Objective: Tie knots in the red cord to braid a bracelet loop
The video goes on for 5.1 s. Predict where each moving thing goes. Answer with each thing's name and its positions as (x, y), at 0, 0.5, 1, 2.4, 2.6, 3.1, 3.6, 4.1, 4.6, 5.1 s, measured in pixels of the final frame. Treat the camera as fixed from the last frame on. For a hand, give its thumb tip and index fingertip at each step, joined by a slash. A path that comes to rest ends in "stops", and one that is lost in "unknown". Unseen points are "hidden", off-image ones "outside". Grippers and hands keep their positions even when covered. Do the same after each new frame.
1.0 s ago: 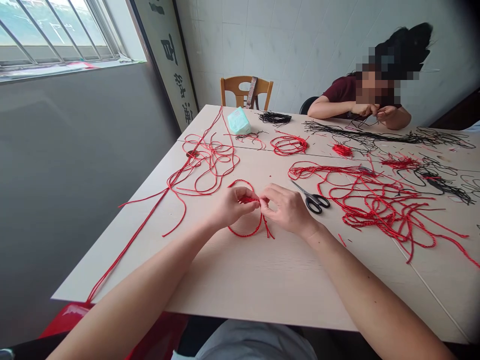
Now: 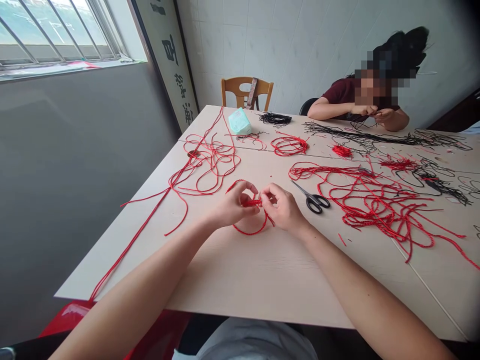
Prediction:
braided red cord bracelet: (253, 206) (253, 197) (251, 200) (253, 202) (251, 197) (251, 196) (255, 195) (253, 192) (248, 192) (246, 196)
left hand: (259, 208)/(258, 196) (264, 196)/(265, 198) (259, 195)/(256, 201) (251, 200)/(257, 205) (248, 197)/(255, 201) (257, 194)/(258, 198) (262, 193)/(260, 200) (258, 188)/(261, 193) (255, 187)/(255, 195) (248, 183)/(254, 190)
right hand: (263, 196)/(262, 199) (268, 187)/(268, 191) (264, 193)/(260, 193) (265, 194)/(264, 198) (264, 191)/(262, 195) (264, 189)/(263, 194) (267, 187)/(266, 191) (258, 193)/(253, 199) (257, 197)/(255, 205) (255, 200)/(258, 209)

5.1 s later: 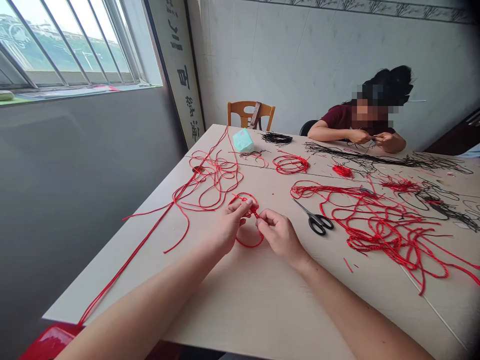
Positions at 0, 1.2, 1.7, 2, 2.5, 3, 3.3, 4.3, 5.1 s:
braided red cord bracelet: (249, 215) (256, 214) (257, 215) (257, 215) (248, 210) (243, 213) (244, 214) (248, 230) (244, 222)
left hand: (251, 202)/(256, 208) (261, 211)/(263, 213) (262, 213)/(263, 214) (263, 213)/(263, 216) (256, 206)/(255, 213) (251, 202)/(249, 209) (252, 205)/(250, 214) (269, 219)/(270, 215) (250, 199)/(250, 207)
right hand: (258, 219)/(261, 229) (267, 209)/(266, 217) (267, 209)/(266, 218) (266, 209)/(264, 218) (258, 217)/(255, 223) (251, 228)/(253, 236) (251, 234)/(252, 240) (263, 205)/(263, 211) (245, 184)/(243, 192)

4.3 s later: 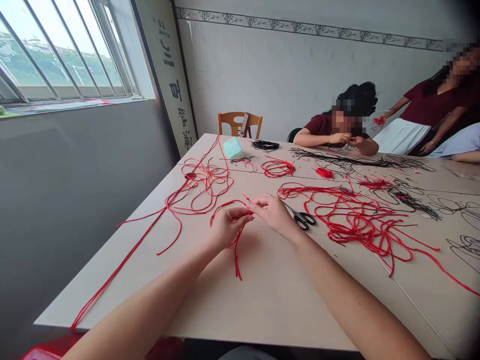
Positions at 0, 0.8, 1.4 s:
braided red cord bracelet: (236, 228) (233, 221) (231, 207)
left hand: (254, 217)/(256, 214) (237, 199)/(238, 207) (222, 189)/(238, 193)
right hand: (249, 204)/(250, 210) (233, 187)/(232, 194) (246, 187)/(245, 196)

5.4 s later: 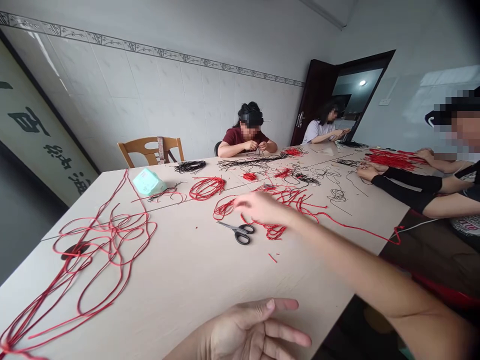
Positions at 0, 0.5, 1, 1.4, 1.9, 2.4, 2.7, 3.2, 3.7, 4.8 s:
braided red cord with knotted ends: hidden (286, 217) (298, 113) (232, 112) (196, 214) (195, 234) (191, 235) (197, 237) (192, 239) (186, 253)
left hand: (279, 322)/(295, 313) (274, 311)/(297, 318) (276, 314)/(295, 316) (188, 232)/(190, 224) (188, 267)/(187, 240) (196, 285)/(214, 265) (202, 294)/(218, 287) (196, 292)/(204, 289) (204, 288)/(209, 289) (189, 256)/(196, 254)

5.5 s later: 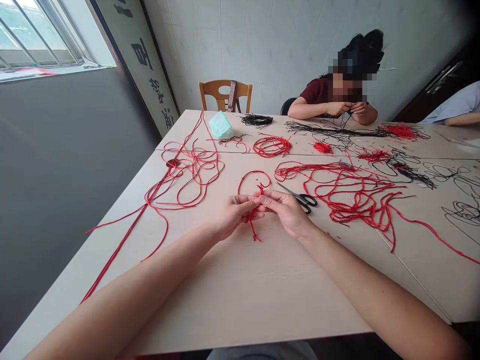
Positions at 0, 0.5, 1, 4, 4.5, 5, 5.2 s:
braided red cord with knotted ends: (253, 198) (272, 203) (269, 204) (256, 205) (253, 206) (243, 194) (247, 195)
short thin red cord: hidden hidden hidden (162, 209) (206, 145) (285, 207) (280, 217)
left hand: (261, 200)/(265, 204) (271, 215)/(275, 219) (270, 213)/(273, 219) (252, 204)/(258, 205) (255, 208)/(255, 215) (241, 190)/(244, 193) (245, 193)/(247, 195)
right hand: (262, 197)/(255, 196) (292, 175)/(287, 175) (295, 172)/(292, 173) (171, 214)/(173, 211) (220, 96)/(225, 91) (310, 203)/(309, 206) (284, 201)/(280, 202)

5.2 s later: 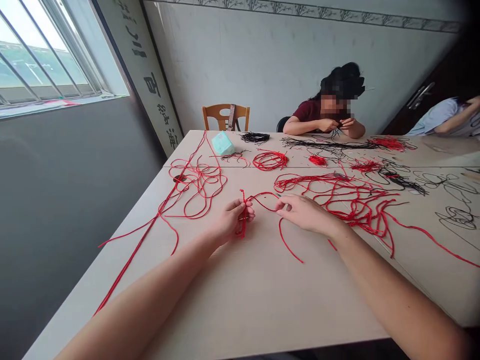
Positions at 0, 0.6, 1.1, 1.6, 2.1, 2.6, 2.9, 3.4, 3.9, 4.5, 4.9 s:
braided red cord with knotted ends: (250, 205) (251, 207) (260, 208) (257, 214) (256, 212) (249, 204) (250, 202) (250, 204) (252, 203) stops
short thin red cord: (281, 225) (267, 223) (257, 224) (256, 223) (250, 229) (248, 222) (245, 220) (257, 233) (256, 228) (261, 225) (258, 240)
left hand: (248, 204)/(250, 205) (253, 204)/(255, 210) (264, 214)/(267, 219) (268, 214)/(267, 220) (265, 211)/(267, 217) (252, 198)/(256, 204) (253, 197)/(258, 202) (251, 197)/(255, 202) (256, 199)/(259, 205) (258, 201)/(261, 206) (258, 201)/(258, 210)
right hand: (284, 210)/(280, 211) (280, 220)/(281, 223) (268, 212)/(264, 213) (264, 206)/(266, 213) (267, 202)/(263, 205) (256, 211)/(254, 217) (246, 212)/(245, 216) (252, 211)/(246, 214) (247, 214)/(245, 220) (253, 209)/(249, 215) (248, 216)/(252, 228)

